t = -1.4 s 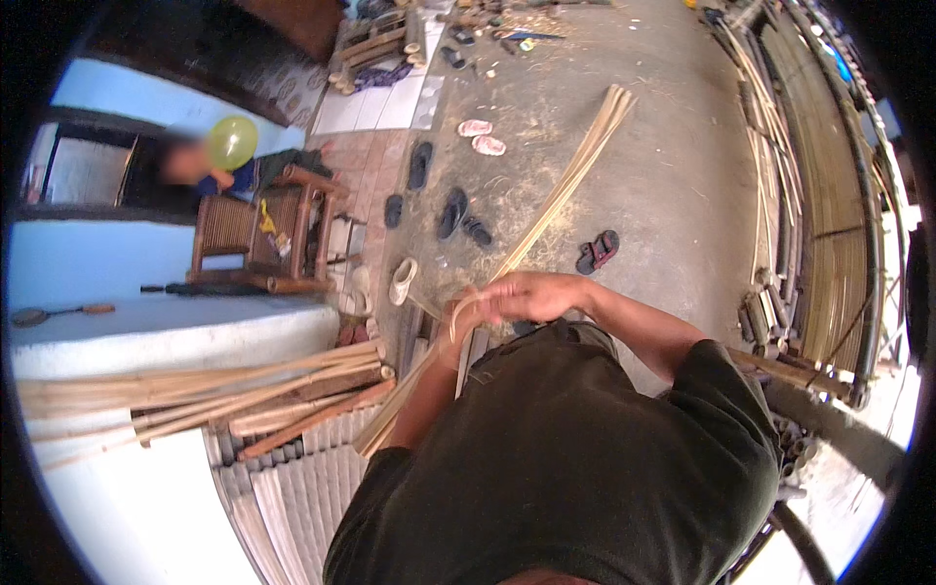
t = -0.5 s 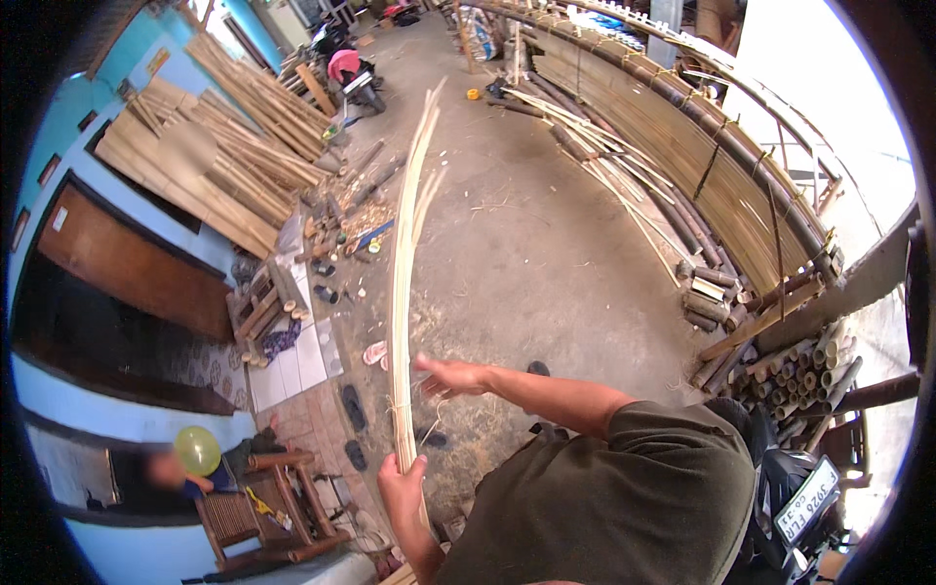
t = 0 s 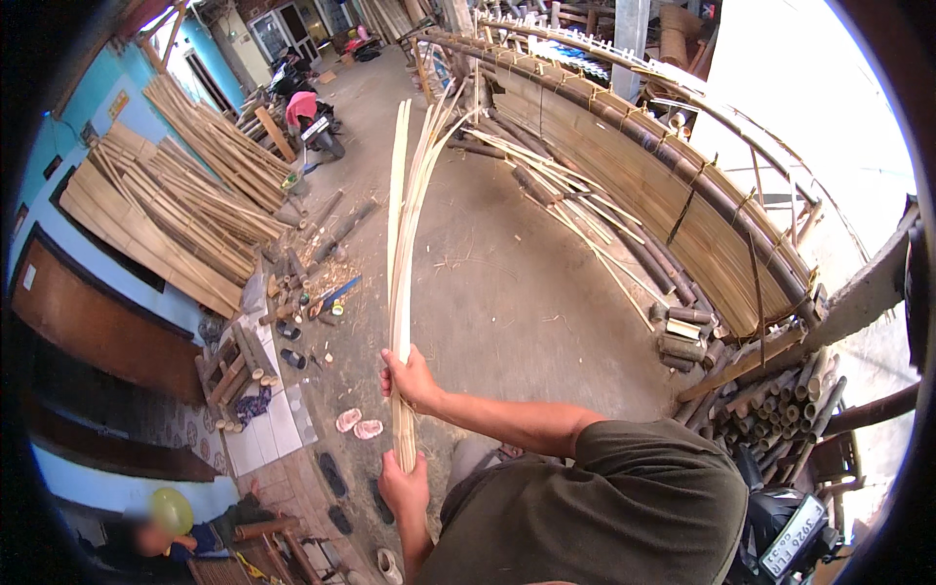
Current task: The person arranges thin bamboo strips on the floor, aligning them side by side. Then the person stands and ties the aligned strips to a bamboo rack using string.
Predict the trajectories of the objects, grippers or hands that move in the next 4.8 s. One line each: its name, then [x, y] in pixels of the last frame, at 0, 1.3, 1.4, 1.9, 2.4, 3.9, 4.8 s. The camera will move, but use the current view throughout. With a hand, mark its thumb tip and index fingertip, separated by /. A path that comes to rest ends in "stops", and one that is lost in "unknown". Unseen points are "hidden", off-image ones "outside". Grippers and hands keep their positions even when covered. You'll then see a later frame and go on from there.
bundle of thin bamboo strips: [401, 292] [371, 193] [371, 206] [370, 221] [373, 198] [469, 268] [462, 216]
thin bamboo tie string: hidden [389, 255] [419, 258] [560, 318] stops
left hand: [423, 454]/[400, 452] [376, 194]/[374, 201] [378, 193]/[377, 201] [369, 199]/[373, 203] [378, 193]/[381, 197] [435, 255]/[435, 260] [435, 271]/[434, 277]
right hand: [384, 351]/[392, 355] [383, 195]/[387, 203] [404, 198]/[407, 204] [417, 201]/[435, 207] [341, 186]/[339, 197] [475, 302]/[482, 309] [515, 287]/[522, 299]

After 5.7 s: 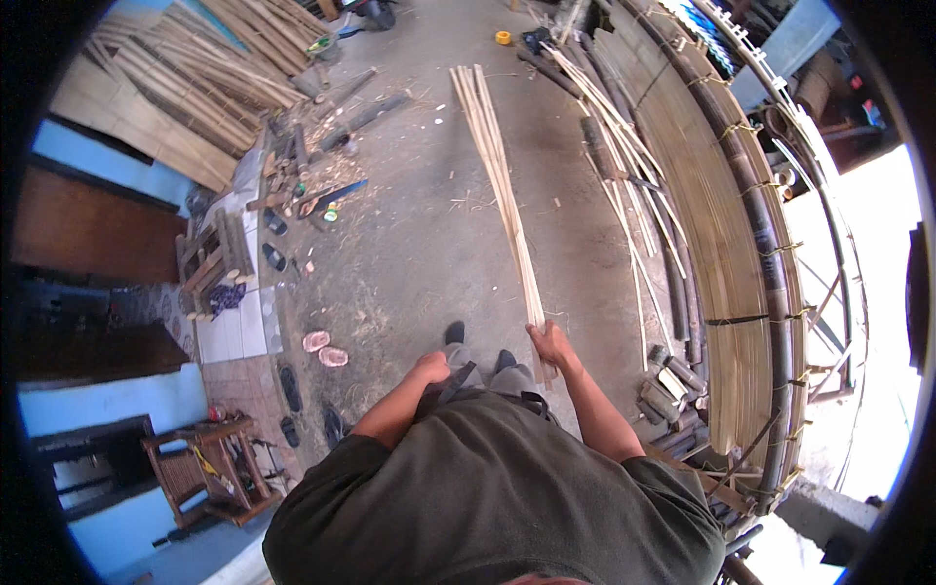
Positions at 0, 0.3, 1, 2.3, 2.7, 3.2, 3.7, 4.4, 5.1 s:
bundle of thin bamboo strips: [510, 216] [488, 240] [442, 347] [515, 354] [512, 372] stops
black sandal with red straps: hidden hidden [495, 446] [495, 446] [495, 446] [469, 414] [411, 409] stops
thin bamboo strip: hidden hidden hidden hidden hidden [537, 354] [503, 372] [473, 364] [466, 356]
left hand: [446, 368]/[443, 368] [427, 418]/[421, 417] [409, 496]/[408, 499] [479, 427]/[478, 422] [490, 445]/[501, 433] [453, 399]/[454, 389] [396, 408]/[389, 400] [485, 390]/[485, 390] [477, 390]/[477, 388]
right hand: [528, 325]/[545, 328] [498, 343]/[517, 342] [474, 419]/[484, 422] [522, 420]/[532, 411] [532, 411]/[538, 406] [546, 393]/[551, 390] [506, 407]/[503, 409] [513, 410]/[520, 407] [503, 416]/[507, 410]

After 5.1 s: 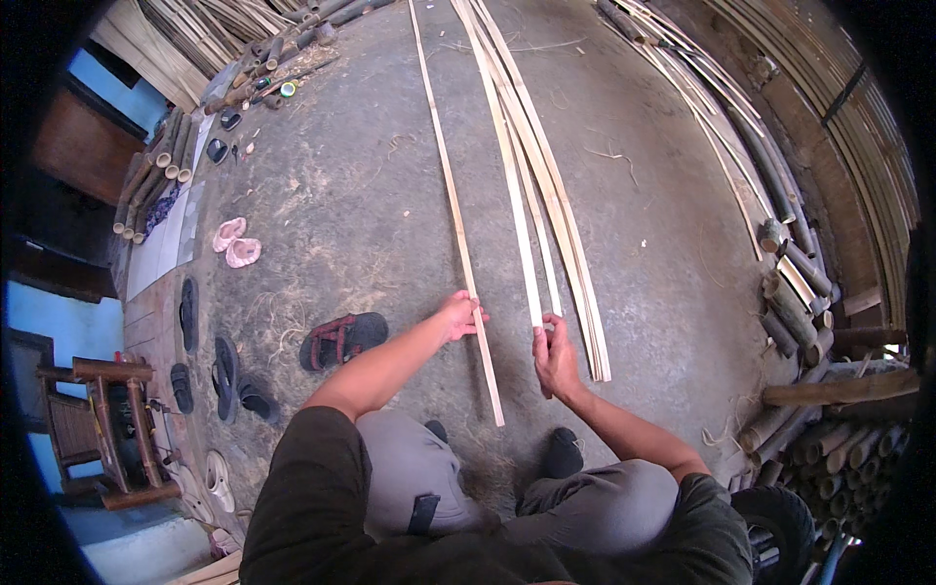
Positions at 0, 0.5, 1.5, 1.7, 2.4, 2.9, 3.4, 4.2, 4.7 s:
thin bamboo strip: [516, 202] [480, 218] stops
thin bamboo strip: hidden hidden [578, 192] [570, 190] [491, 211] [491, 213] [491, 216] [490, 222] [487, 212]
left hand: [479, 300]/[479, 300] [477, 316]/[480, 311] [482, 349]/[498, 319] [483, 350]/[500, 320] [485, 351]/[502, 322] stops
right hand: [538, 331]/[545, 319] [507, 362]/[515, 348] [602, 314]/[615, 317] [588, 311]/[595, 320] [525, 344]/[532, 338] [521, 352]/[525, 336] [516, 352]/[520, 328] [513, 358]/[516, 331] [558, 328]/[570, 324]

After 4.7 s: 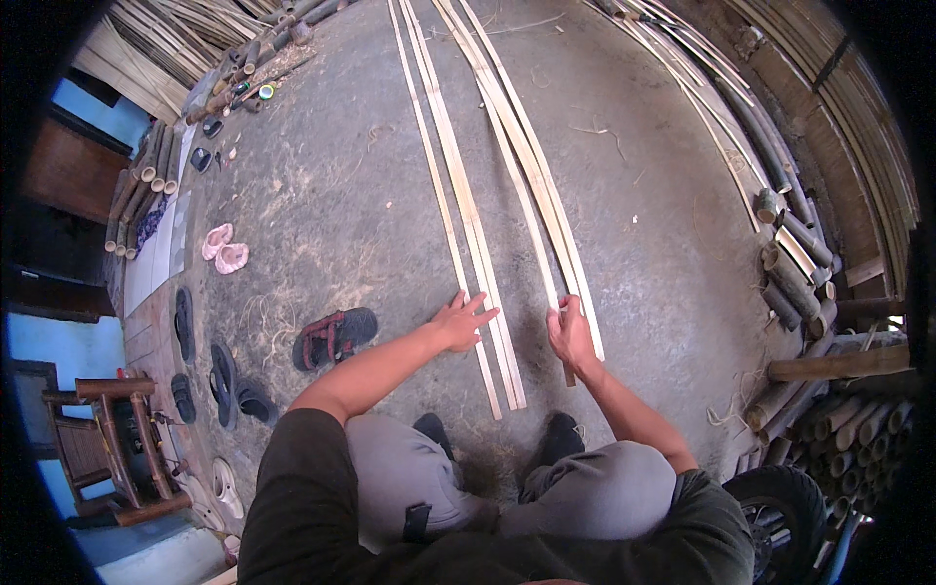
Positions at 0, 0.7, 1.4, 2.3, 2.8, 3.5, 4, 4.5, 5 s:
thin bamboo strip: [524, 193] [498, 188] [479, 193] [489, 197] [473, 198] [470, 195] [469, 195] [473, 202] [473, 202]
left hand: [476, 338]/[498, 311] [477, 338]/[498, 311] [477, 338]/[497, 311] [488, 337]/[497, 302] [489, 337]/[488, 298] [476, 343]/[475, 304] [466, 331]/[461, 295] [459, 311]/[447, 283] [498, 327]/[502, 290]
right hand: [552, 311]/[563, 306] [534, 305]/[538, 292] [525, 331]/[528, 315] [526, 328]/[531, 307] [512, 336]/[516, 316] [509, 341]/[513, 321] [500, 342]/[505, 318] [523, 339]/[524, 317] [565, 299]/[573, 287]

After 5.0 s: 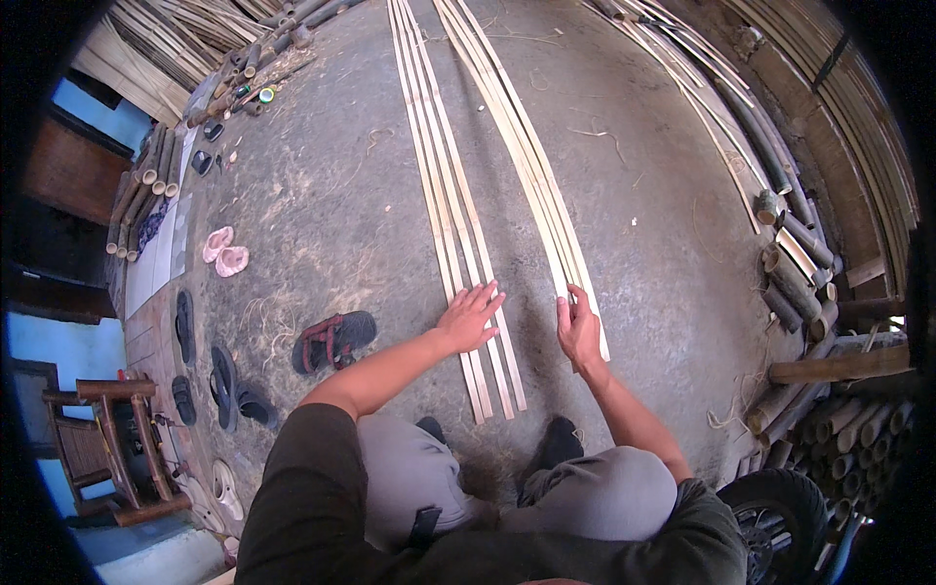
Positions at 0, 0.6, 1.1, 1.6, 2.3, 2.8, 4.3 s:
thin bamboo strip: [531, 190] [484, 202] [482, 205] [473, 206] [417, 220] [429, 217] [425, 212]
left hand: [497, 330]/[501, 294] [496, 337]/[501, 300] [495, 335]/[499, 300] [492, 322]/[493, 293] [433, 282]/[433, 277] [448, 297]/[441, 275] [489, 332]/[494, 295]
right hand: [563, 303]/[572, 290] [522, 336]/[525, 326] [518, 349]/[524, 339] [506, 354]/[512, 333] [451, 365]/[455, 356] [531, 320]/[533, 309] [526, 333]/[526, 321]

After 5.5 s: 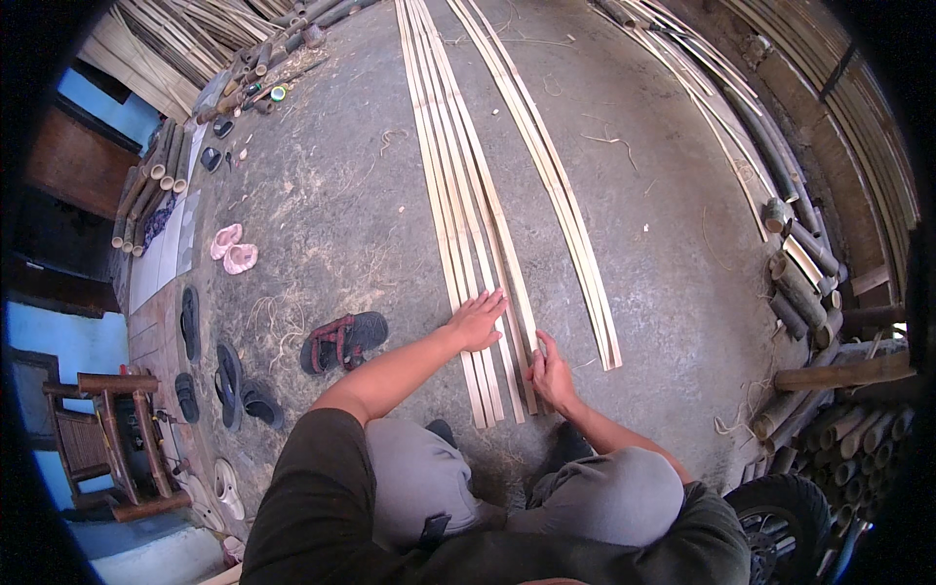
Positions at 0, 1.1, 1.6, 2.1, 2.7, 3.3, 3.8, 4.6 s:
left hand: [498, 335]/[505, 298] [497, 337]/[499, 300] [491, 336]/[485, 297] [501, 335]/[494, 297] [487, 331]/[478, 296] [489, 325]/[478, 291] [497, 327]/[485, 291] [482, 300]/[469, 281]
right hand: [537, 352]/[540, 333] [524, 362]/[528, 344] [516, 367]/[519, 345] [519, 365]/[523, 342] [505, 365]/[509, 348] [522, 372]/[524, 342] [516, 366]/[517, 340] [482, 371]/[485, 358]

